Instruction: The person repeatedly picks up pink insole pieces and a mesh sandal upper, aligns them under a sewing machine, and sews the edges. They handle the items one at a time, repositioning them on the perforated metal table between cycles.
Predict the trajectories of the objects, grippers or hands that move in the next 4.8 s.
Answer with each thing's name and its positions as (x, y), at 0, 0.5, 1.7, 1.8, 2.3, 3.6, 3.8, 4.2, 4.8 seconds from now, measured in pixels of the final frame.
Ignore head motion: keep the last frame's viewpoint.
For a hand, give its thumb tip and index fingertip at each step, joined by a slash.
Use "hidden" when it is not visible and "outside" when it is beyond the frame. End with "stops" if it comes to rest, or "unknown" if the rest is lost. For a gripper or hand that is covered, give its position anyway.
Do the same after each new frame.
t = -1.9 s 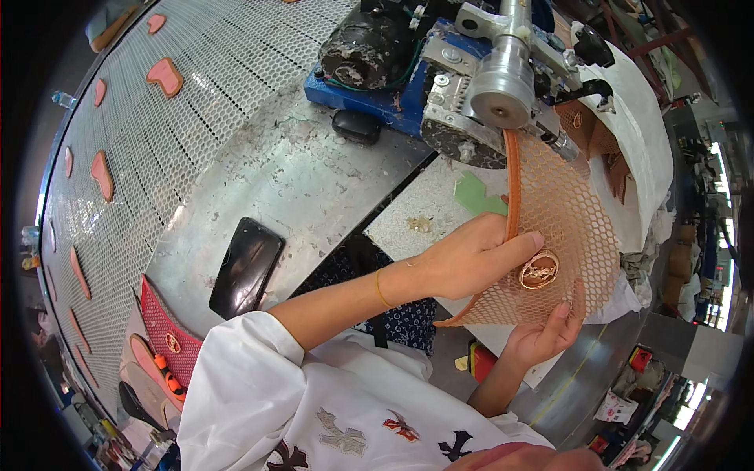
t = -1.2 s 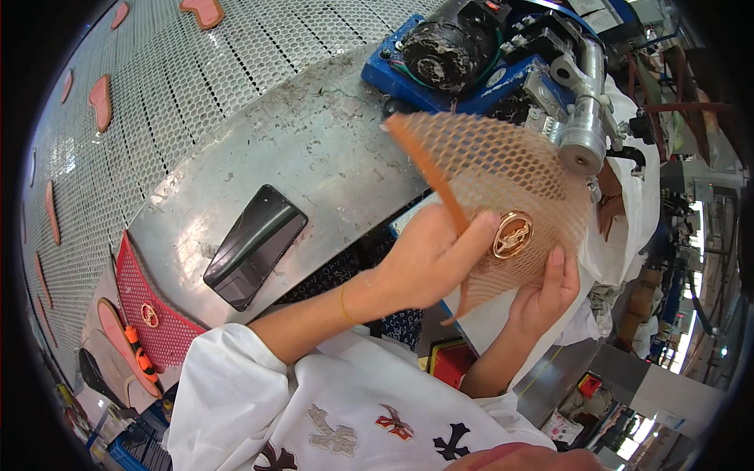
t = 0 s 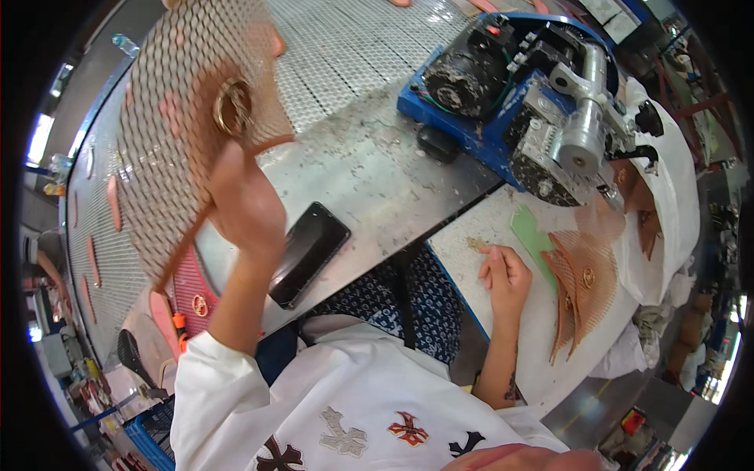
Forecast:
tan mesh sandal upper with gold emblem: (200, 124) (381, 20) (379, 15) (367, 12) (389, 5) stops
pink insole: (401, 2) (401, 2) (401, 2) (401, 2) outside (386, 15) stops
left hand: (236, 143)/(227, 122) (367, 36)/outside (229, 141)/(240, 120) (228, 140)/(239, 118) (224, 148)/(240, 118) (229, 142)/(243, 116) (232, 138)/(244, 113) (240, 126)/(249, 99) (349, 276)/(380, 252)
right hand: (491, 250)/(481, 252) (493, 247)/(483, 247) (394, 19)/(413, 12) (383, 12)/(407, 7) outside (294, 114)/(284, 84) (348, 311)/(335, 286) (483, 391)/(499, 378) (468, 349)/(502, 334)

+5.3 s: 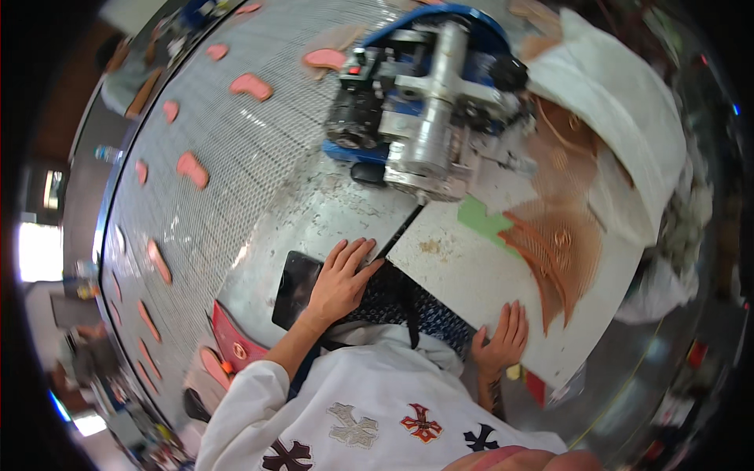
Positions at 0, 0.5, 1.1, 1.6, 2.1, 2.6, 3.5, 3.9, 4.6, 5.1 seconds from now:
tan mesh sandal upper with gold emblem: (565, 245) (565, 245) (565, 245) (565, 244) (616, 243) (426, 280) (535, 245) (461, 219) (443, 219) (363, 217)
left hand: (364, 279)/(381, 260) (365, 283)/(382, 260) (359, 302)/(378, 283) (363, 272)/(377, 259) (375, 337)/(391, 325) (406, 290)/(433, 268) (516, 230)/(527, 237) (426, 213)/(449, 212) (435, 261)/(486, 279) (350, 256)/(383, 239)
right hand: (488, 325)/(508, 305) (485, 325)/(509, 299) (472, 341)/(496, 300) (538, 268)/(556, 243) (608, 289)/(617, 277) (432, 335)/(438, 315) (578, 279)/(567, 262) (520, 238)/(507, 233) (541, 226)/(532, 237) (445, 256)/(443, 257)

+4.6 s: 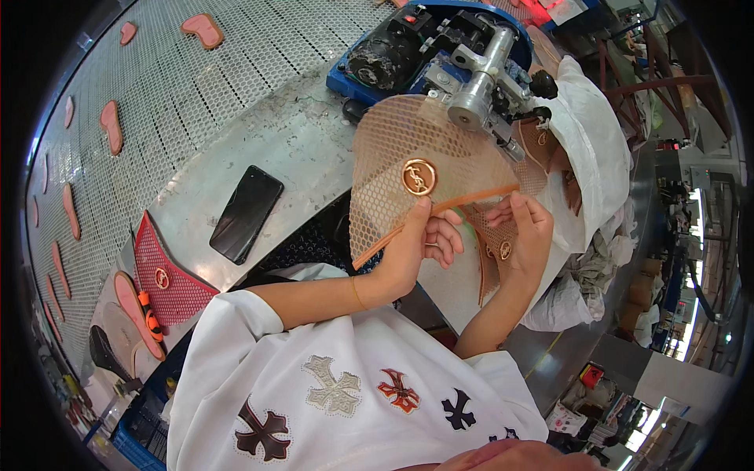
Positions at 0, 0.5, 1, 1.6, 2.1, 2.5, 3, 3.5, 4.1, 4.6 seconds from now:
tan mesh sandal upper with gold emblem: (424, 167) (366, 137) outside (276, 15) (297, 12) (302, 2) stops
pink insole: outside outside outside outside outside outside outside (292, 19) (313, 4) (309, 9)
left hand: (419, 196)/(454, 225) (344, 167)/(377, 163) outside (192, 120)/(195, 93) (195, 121)/(200, 94) (194, 123)/(201, 96) (195, 116)/(201, 92) (195, 111)/(201, 88) stops
right hand: (510, 195)/(497, 204) (403, 206)/(399, 208) (409, 200)/(402, 205) (281, 153)/(284, 142) (289, 14)/(317, 2) outside (298, 9)/outside (269, 92)/(290, 48) (307, 36)/(330, 12) (248, 216)/(233, 197)

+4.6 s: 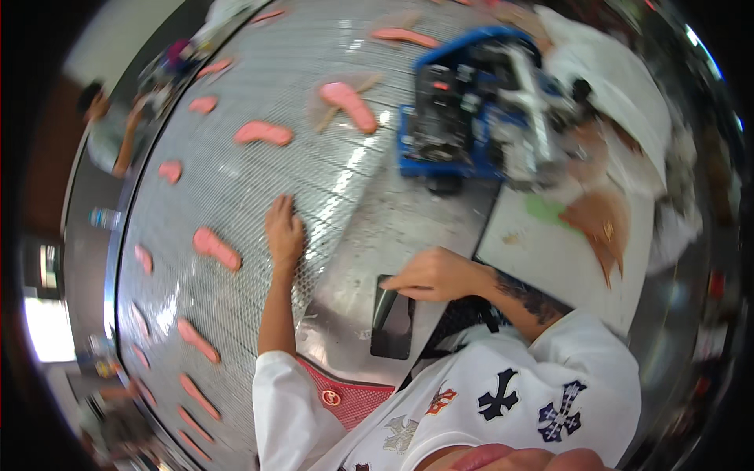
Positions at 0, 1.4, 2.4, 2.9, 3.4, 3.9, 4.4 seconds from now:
tan mesh sandal upper with gold emblem: (601, 226) (550, 246) (533, 206) (526, 216) (508, 226) (301, 273) (286, 148)
left hand: (293, 218)/(287, 198) (547, 239)/(555, 231) (518, 210)/(526, 209) (544, 257)/(562, 256) (527, 257)/(566, 247) (310, 299)/(297, 276) (303, 199)/(280, 175)
right hand: (407, 286)/(389, 277) (586, 256)/(595, 235) (581, 202)/(568, 208) (575, 190)/(567, 196) (559, 205)/(544, 219) (514, 250)/(505, 258) (514, 245)/(505, 249)

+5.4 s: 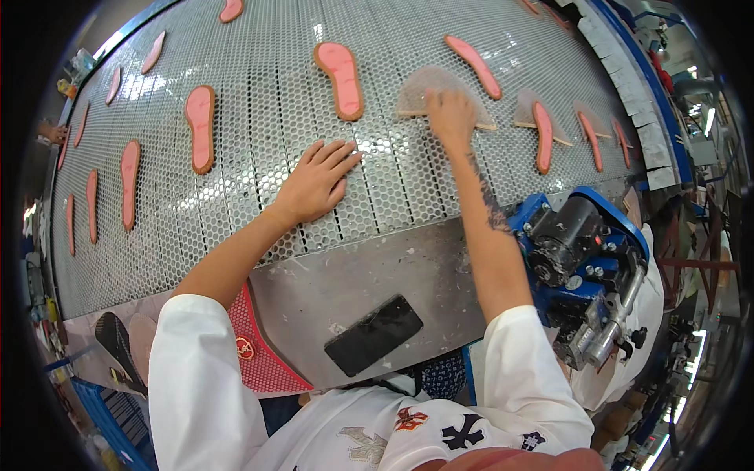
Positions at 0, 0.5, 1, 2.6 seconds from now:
pink insole: (474, 65) (471, 51) (457, 127) (457, 127)
tan mesh sandal upper with gold emblem: (555, 393) (555, 393) (555, 393) (542, 404)
left hand: (341, 183)/(359, 155) (345, 185)/(359, 158) (346, 175)/(361, 152) (477, 400)/(502, 402)
right hand: (428, 95)/(446, 88) (476, 72)/(496, 60) (458, 148)/(498, 142) (541, 394)/(546, 390)

